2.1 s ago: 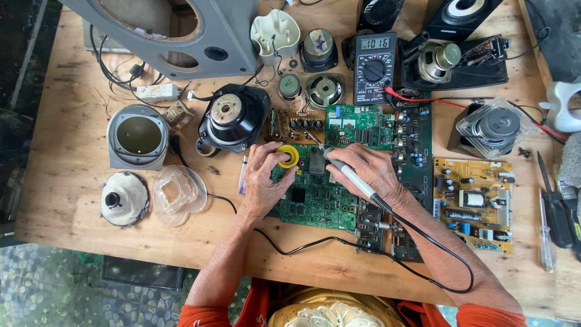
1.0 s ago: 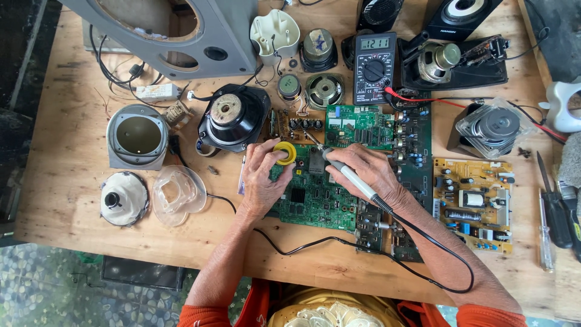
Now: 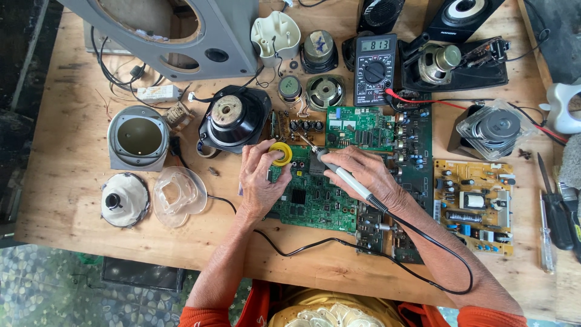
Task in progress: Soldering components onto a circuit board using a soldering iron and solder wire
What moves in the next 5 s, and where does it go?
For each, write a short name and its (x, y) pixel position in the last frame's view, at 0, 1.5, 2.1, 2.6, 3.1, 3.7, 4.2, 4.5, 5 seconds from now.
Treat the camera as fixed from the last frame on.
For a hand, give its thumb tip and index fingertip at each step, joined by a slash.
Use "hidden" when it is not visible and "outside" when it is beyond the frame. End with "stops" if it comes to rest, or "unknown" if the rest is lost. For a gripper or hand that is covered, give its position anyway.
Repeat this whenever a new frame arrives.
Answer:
white and grey soldering iron: (351, 182) (348, 180) (348, 180) (357, 183) (354, 188) (341, 201) (346, 204) (348, 206) (358, 169)
yellow solder wire spool: (281, 154) (280, 154) (280, 154) (265, 155) (263, 179) (262, 195) (260, 197) (261, 197) (269, 169)
left hand: (287, 160)/(282, 155) (287, 161)/(282, 155) (287, 160)/(281, 154) (274, 162)/(268, 156) (271, 187)/(265, 183) (274, 201)/(265, 197) (271, 201)/(261, 200) (271, 201)/(262, 200) (278, 175)/(272, 173)
right hand: (327, 168)/(322, 156) (326, 171)/(320, 154) (326, 171)/(321, 155) (332, 172)/(327, 158) (329, 176)/(323, 165) (318, 190)/(306, 181) (324, 195)/(314, 179) (325, 197)/(316, 182) (331, 162)/(325, 148)

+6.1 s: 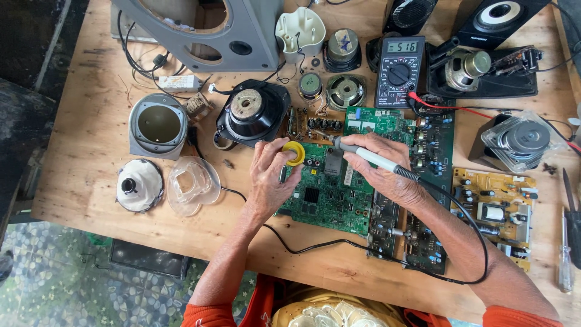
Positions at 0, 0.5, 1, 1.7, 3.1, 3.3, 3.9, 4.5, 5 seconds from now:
left hand: (299, 161)/(294, 157) (302, 162)/(298, 157) (301, 160)/(298, 155) (298, 160)/(296, 154) (305, 158)/(297, 154) (305, 158)/(296, 152) (306, 158)/(294, 144) (305, 159)/(290, 139) (306, 160)/(290, 138)

